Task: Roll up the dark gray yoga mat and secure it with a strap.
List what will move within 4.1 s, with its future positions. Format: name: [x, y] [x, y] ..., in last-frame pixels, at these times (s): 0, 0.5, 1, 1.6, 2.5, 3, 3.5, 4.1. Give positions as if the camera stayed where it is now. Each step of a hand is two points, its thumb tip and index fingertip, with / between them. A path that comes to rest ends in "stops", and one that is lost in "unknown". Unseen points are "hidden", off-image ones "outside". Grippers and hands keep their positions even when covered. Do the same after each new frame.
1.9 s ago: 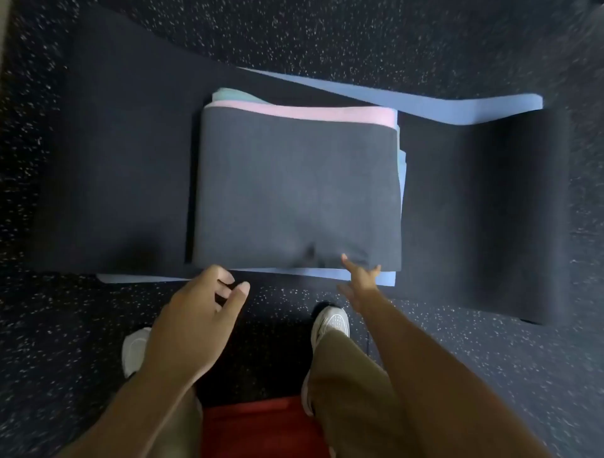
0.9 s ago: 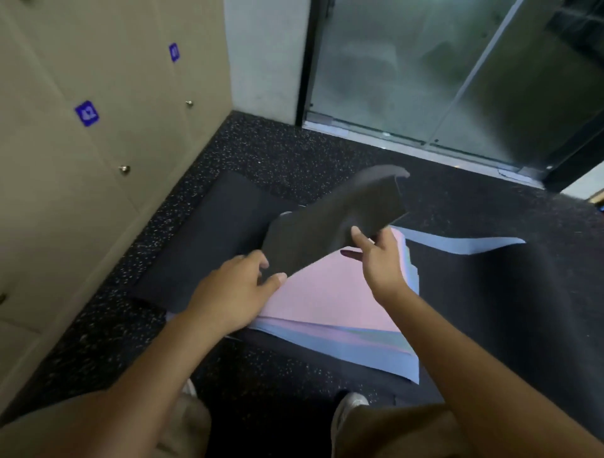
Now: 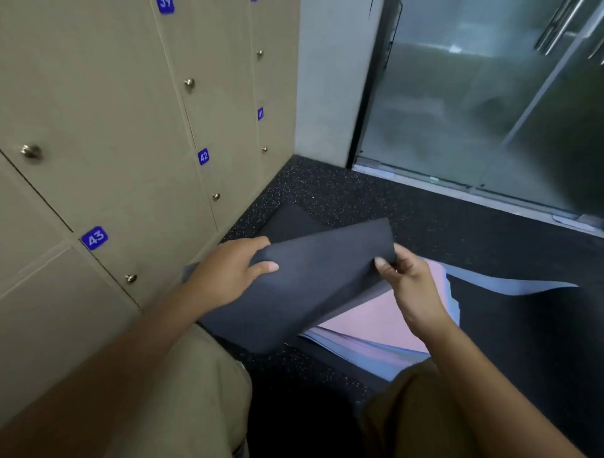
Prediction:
dark gray yoga mat: [293, 281] [358, 293] [415, 317] outside outside outside outside outside
left hand: [280, 263]/[263, 265] [391, 224]/[380, 219] [528, 181]/[440, 190] unknown
right hand: [376, 262]/[365, 249] [493, 228]/[500, 176] outside unknown

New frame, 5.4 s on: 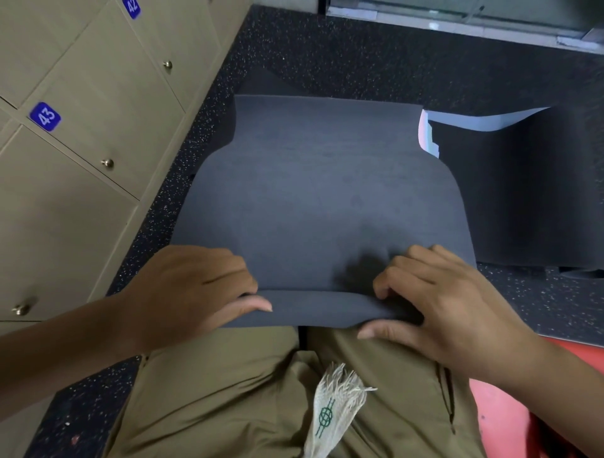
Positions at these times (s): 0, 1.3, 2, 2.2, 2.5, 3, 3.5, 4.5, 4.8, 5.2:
dark gray yoga mat: [323, 222] [325, 190] [330, 182] [330, 177] [337, 168] [356, 166] [354, 155] [405, 136] [409, 134] [398, 103]
left hand: [271, 297]/[236, 295] [289, 267]/[275, 242] [290, 215]/[290, 215] [292, 201]/[288, 205] [308, 234]/[290, 198] [321, 191]/[309, 186] [331, 214]/[314, 159] [386, 158]/[362, 117] [394, 167]/[361, 110] [374, 122]/[347, 56]
right hand: [359, 321]/[387, 295] [372, 250]/[378, 234] [365, 238]/[384, 223] [373, 220]/[382, 215] [383, 202]/[387, 205] [394, 219]/[401, 188] [406, 177]/[392, 171] [457, 152]/[453, 153] [441, 152]/[457, 142] [420, 128]/[461, 81]

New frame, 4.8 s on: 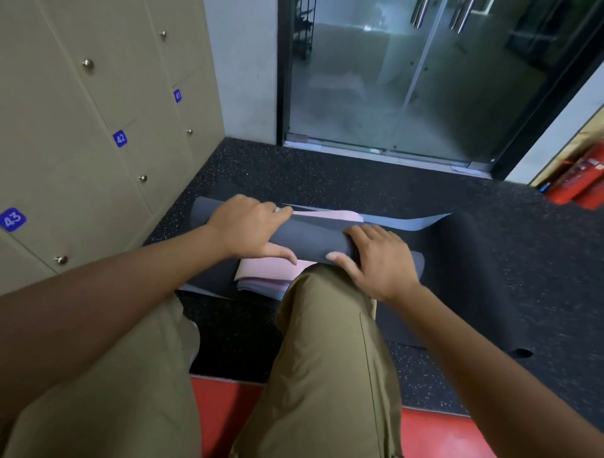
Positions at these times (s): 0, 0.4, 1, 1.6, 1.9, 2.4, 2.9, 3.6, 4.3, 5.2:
dark gray yoga mat: [310, 238] [295, 218] [230, 236] [214, 397] [217, 400] [223, 380] [227, 349] [236, 313] [244, 282] [254, 238]
left hand: [296, 262]/[276, 221] [278, 231]/[259, 188] [202, 264]/[162, 202] outside/[169, 418] outside/[172, 430] [187, 457]/[204, 373] [195, 379]/[212, 339] [210, 358]/[217, 288] [242, 316]/[243, 257] [268, 263]/[263, 229]
right hand: [331, 251]/[349, 243] [311, 235]/[338, 205] [265, 264]/[311, 210] outside/[274, 382] outside/[263, 388] [248, 411]/[261, 367] [259, 379]/[266, 331] [285, 333]/[291, 301] [275, 280]/[289, 254] [326, 235]/[364, 199]

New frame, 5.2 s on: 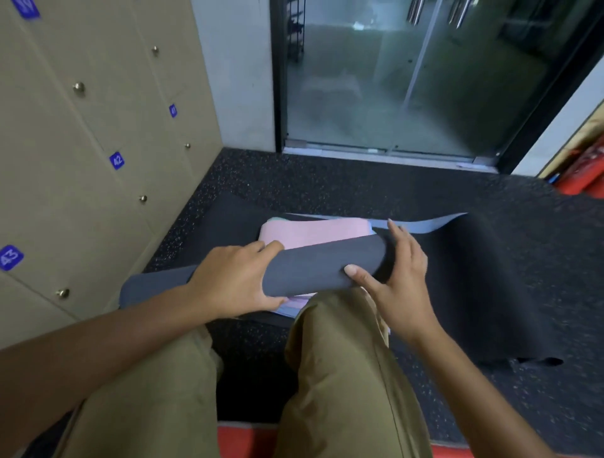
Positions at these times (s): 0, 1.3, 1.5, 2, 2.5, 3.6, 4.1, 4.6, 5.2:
dark gray yoga mat: [269, 274] [172, 448] [164, 450] [195, 408] [333, 353] [375, 341] [362, 335] [358, 334] [358, 329]
left hand: [287, 300]/[277, 260] [252, 404]/[221, 300] [231, 398]/[201, 292] [263, 386]/[232, 310] [381, 363]/[381, 290] [524, 408]/[479, 358] [523, 406]/[476, 355] [522, 399]/[474, 353] [523, 394]/[474, 350]
right hand: [350, 267]/[387, 222] [140, 415]/[133, 271] [141, 416]/[104, 297] [175, 398]/[160, 307] [403, 329]/[419, 250] outside outside outside outside/[550, 416]

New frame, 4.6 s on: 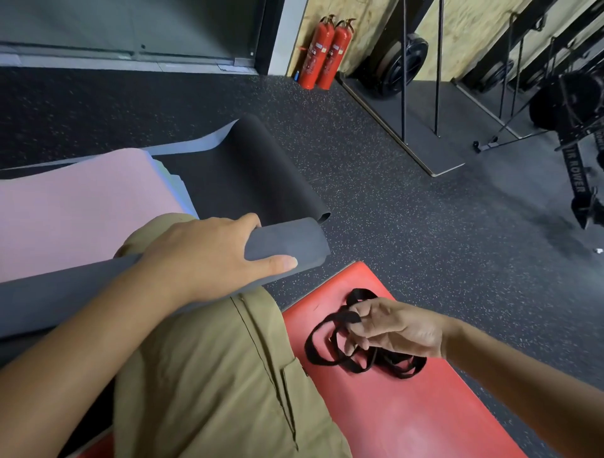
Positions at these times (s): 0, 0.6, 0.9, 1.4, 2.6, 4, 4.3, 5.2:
dark gray yoga mat: [127, 283] [125, 278] [121, 280] [116, 283] [119, 290] [132, 309] [100, 312] outside
black elastic strap: [332, 338] [337, 276] [336, 257] [311, 244] [295, 248] [234, 243] [212, 221] outside
left hand: [295, 254]/[258, 237] [294, 251]/[257, 234] [292, 253]/[254, 236] [296, 263]/[254, 242] [293, 261]/[246, 240] [218, 319]/[208, 220] [203, 298]/[181, 218] outside
right hand: [349, 333]/[350, 339] [332, 277]/[317, 255] [337, 253]/[323, 226] [298, 253]/[296, 217] [276, 251]/[264, 212] [276, 224]/[272, 191] [261, 199]/[254, 154] outside

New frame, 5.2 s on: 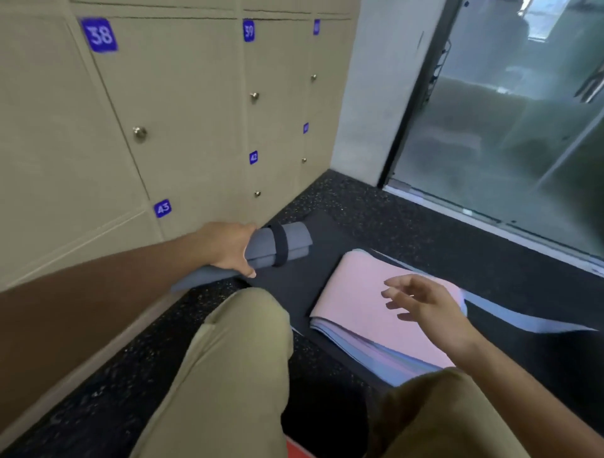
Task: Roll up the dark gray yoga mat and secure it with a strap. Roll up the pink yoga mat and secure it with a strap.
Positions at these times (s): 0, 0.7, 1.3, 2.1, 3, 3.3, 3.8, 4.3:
dark gray yoga mat: [247, 255] [117, 341] [101, 360] hidden hidden hidden hidden hidden
black elastic strap: [279, 245] [139, 316] [135, 328] hidden hidden hidden hidden hidden
pink yoga mat: [377, 307] [377, 307] [377, 307] [377, 307] [377, 307] [377, 307] [393, 297] [397, 261]
left hand: [256, 278]/[246, 242] [124, 344]/[93, 347] [121, 346]/[95, 310] [239, 267]/[232, 254] [330, 285]/[325, 276] [327, 288]/[323, 280] [347, 283]/[342, 275] [370, 267]/[363, 265]
right hand: [393, 290]/[386, 289] [288, 302]/[287, 301] [256, 290]/[256, 289] [300, 282]/[301, 281] [352, 337]/[356, 301] [356, 335]/[356, 304] [381, 307]/[375, 304] [417, 266]/[407, 256]

